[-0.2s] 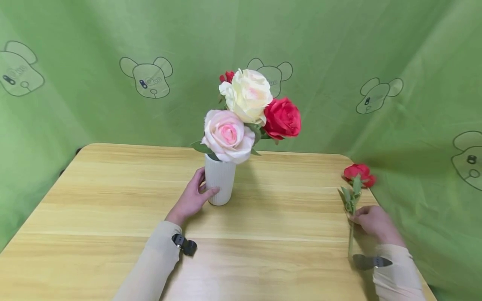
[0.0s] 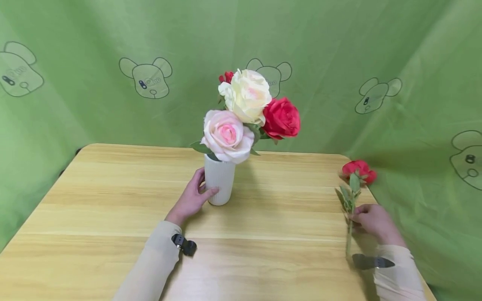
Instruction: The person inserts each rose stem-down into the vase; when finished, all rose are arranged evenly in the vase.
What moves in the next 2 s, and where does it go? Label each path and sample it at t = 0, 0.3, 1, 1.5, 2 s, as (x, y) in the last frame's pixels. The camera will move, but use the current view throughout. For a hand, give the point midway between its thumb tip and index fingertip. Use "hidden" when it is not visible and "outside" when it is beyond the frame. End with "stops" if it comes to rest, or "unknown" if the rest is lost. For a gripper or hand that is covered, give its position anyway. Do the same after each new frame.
red rose with long leafy stem: (358, 177) (358, 157) (353, 123) (351, 105) (391, 102)
right hand: (360, 214) (354, 204) (326, 181) (302, 167) (295, 153)

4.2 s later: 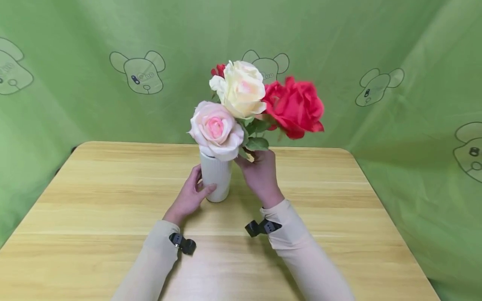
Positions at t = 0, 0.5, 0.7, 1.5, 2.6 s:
red rose with long leafy stem: (291, 110) (286, 137) (286, 137) (267, 130) hidden

